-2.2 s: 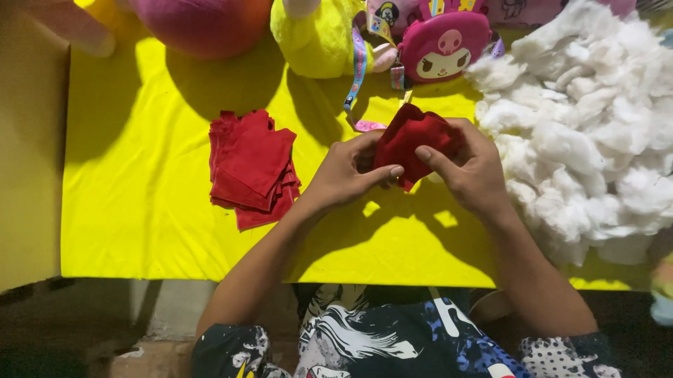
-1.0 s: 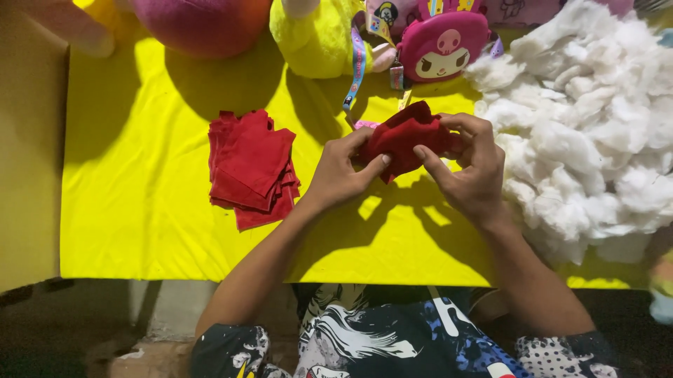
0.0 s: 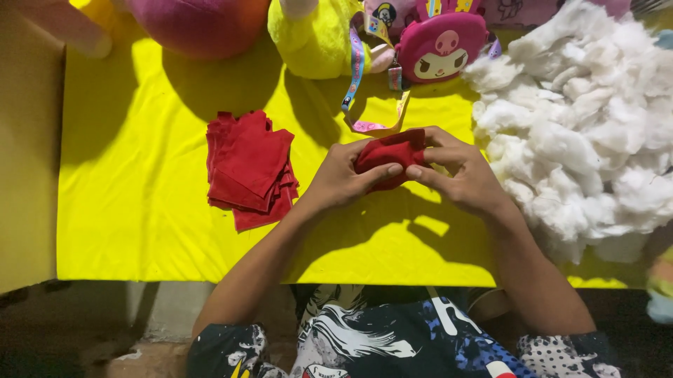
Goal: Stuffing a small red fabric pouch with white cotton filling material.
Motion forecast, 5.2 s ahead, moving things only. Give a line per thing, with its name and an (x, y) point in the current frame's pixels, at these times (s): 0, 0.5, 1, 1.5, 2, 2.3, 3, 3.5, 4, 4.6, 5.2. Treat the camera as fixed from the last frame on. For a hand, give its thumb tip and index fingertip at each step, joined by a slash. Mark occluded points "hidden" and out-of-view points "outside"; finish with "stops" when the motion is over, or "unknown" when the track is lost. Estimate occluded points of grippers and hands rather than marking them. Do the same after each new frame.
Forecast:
left hand: (398, 169)/(394, 161) (405, 163)/(407, 138) (405, 172)/(411, 145) (394, 177)/(400, 147) (399, 188)/(399, 174) (399, 185)/(399, 170) (400, 185)/(403, 168) (401, 175)/(401, 158) (406, 184)/(404, 167) (402, 164)/(407, 158) (404, 163)/(408, 138)
right hand: (408, 171)/(399, 160) (410, 163)/(416, 154) (408, 176)/(405, 168) (411, 175)/(415, 164) (407, 180)/(400, 181) (409, 182)/(398, 179) (411, 185)/(400, 186) (418, 172)/(414, 148) (413, 169)/(405, 162) (407, 178)/(393, 157) (404, 168)/(399, 151)

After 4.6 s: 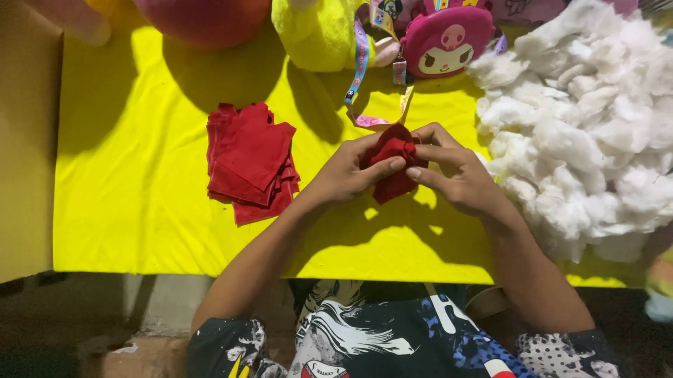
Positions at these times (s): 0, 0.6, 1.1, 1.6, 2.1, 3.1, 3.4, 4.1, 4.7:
small white cotton tuft: (442, 169) (442, 169) (442, 169) (442, 169) (433, 163) (416, 152) (409, 159) (415, 153) (467, 123)
left hand: (405, 160)/(410, 154) (407, 159)/(412, 134) (406, 158)/(407, 159) (396, 151)/(401, 134) (397, 174)/(403, 107) (410, 184)/(409, 123) (405, 165)/(407, 152) (398, 156)/(400, 149) (385, 153)/(385, 149)
right hand: (409, 175)/(396, 153) (407, 165)/(402, 147) (412, 160)/(415, 144) (410, 168)/(411, 165) (416, 183)/(400, 169) (424, 153)/(423, 146) (414, 158)/(416, 154) (425, 152)/(417, 141) (458, 120)/(465, 105)

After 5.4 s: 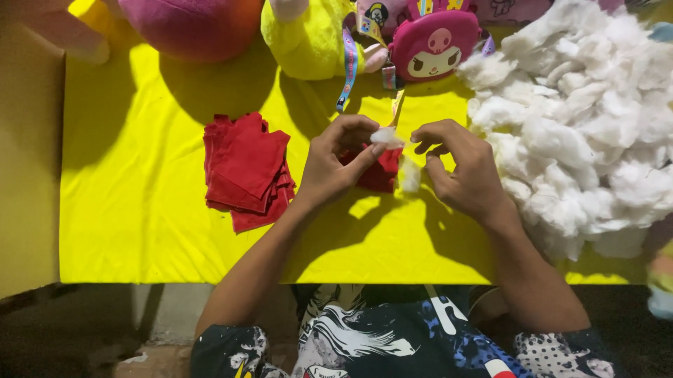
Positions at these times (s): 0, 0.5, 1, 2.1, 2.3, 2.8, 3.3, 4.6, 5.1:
small white cotton tuft: (409, 176) (409, 176) (409, 176) (420, 157) (409, 157) (403, 159) (399, 157) (397, 151) (397, 164)
small white cotton tuft: (386, 138) (436, 119) (461, 165) stops
left hand: (383, 148)/(377, 124) (394, 165)/(393, 141) (380, 206)/(388, 131) (379, 186)/(376, 128) (382, 193)/(386, 126) (379, 189)/(386, 126) (387, 177)/(388, 129) (387, 169)/(384, 136) (385, 171)/(390, 143)
right hand: (436, 155)/(414, 138) (450, 130)/(441, 120) (469, 110)/(512, 67) (424, 158)/(416, 147) (408, 168)/(404, 147) (404, 159)/(401, 153) (407, 158)/(401, 149) (396, 159)/(397, 144) (395, 168)/(392, 159)

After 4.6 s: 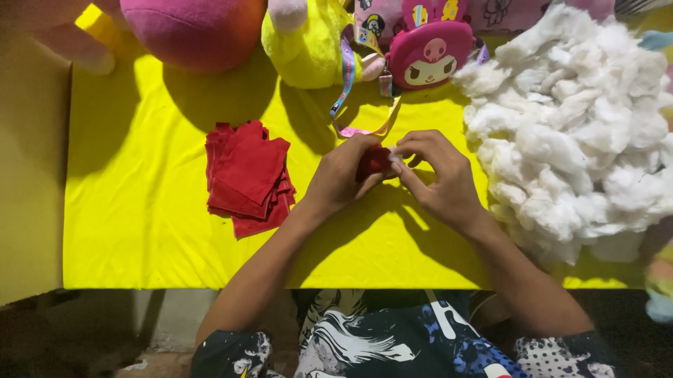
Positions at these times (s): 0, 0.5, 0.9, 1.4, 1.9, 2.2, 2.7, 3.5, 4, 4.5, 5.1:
small red fabric pouch: (375, 163) (379, 163) (380, 167) (377, 171) (372, 177) (374, 180) (378, 181) (383, 185) (378, 185) (377, 175) (384, 169)
left hand: (386, 175)/(382, 142) (384, 176)/(388, 148) (397, 180)/(390, 154) (390, 161)/(389, 145) (391, 168)/(395, 157) (389, 164)/(395, 154) (393, 168)/(400, 161) (396, 162)/(395, 167) (393, 159)/(392, 166) (382, 149)/(388, 145) (373, 196)/(392, 129)
right hand: (393, 164)/(395, 150) (393, 173)/(390, 164) (386, 178)/(398, 183) (390, 182)/(394, 157) (384, 194)/(392, 195) (381, 197)/(388, 192) (381, 206)/(390, 199) (381, 202)/(388, 201) (382, 205)/(386, 206) (387, 186)/(387, 183) (384, 193)/(382, 189)

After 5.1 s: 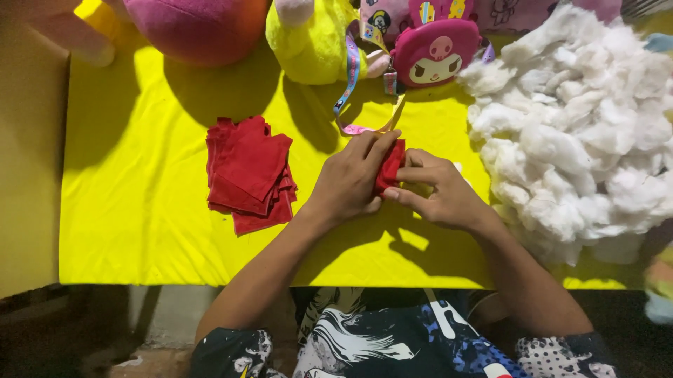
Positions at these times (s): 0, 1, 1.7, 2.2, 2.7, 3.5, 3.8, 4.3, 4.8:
small white cotton tuft: (457, 168) (456, 167) (428, 159) (410, 156) (397, 162) (382, 154) (343, 133) (404, 169) (389, 152)
left hand: (374, 195)/(395, 128) (389, 181)/(399, 136) (389, 193)/(403, 134) (394, 167)/(403, 149) (382, 174)/(386, 167) (375, 154)/(372, 147) (345, 128)/(343, 125) (401, 181)/(408, 168) (393, 161)/(396, 144)
right hand: (386, 192)/(385, 188) (447, 159)/(435, 151) (423, 158)/(416, 150) (426, 152)/(422, 146) (448, 130)/(445, 124) (403, 164)/(403, 166) (443, 141)/(435, 146) (414, 157)/(423, 144) (395, 165)/(399, 141)

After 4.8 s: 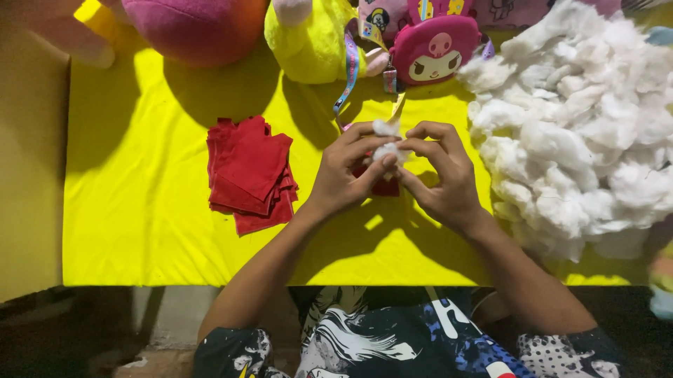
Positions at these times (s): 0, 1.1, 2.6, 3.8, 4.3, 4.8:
small red fabric pouch: (376, 176) (376, 176) (383, 165) stops
small white cotton tuft: (389, 150) (390, 151) (433, 133) (404, 158) hidden hidden
left hand: (393, 159)/(396, 142) (387, 160)/(382, 148) (400, 186)/(394, 139) (391, 193)/(392, 129) (393, 189)/(390, 129) (393, 192)/(386, 129)
right hand: (396, 163)/(399, 139) (394, 165)/(390, 145) (442, 138)/(439, 114) (403, 164)/(401, 147) (397, 165)/(387, 157) (395, 170)/(386, 157)

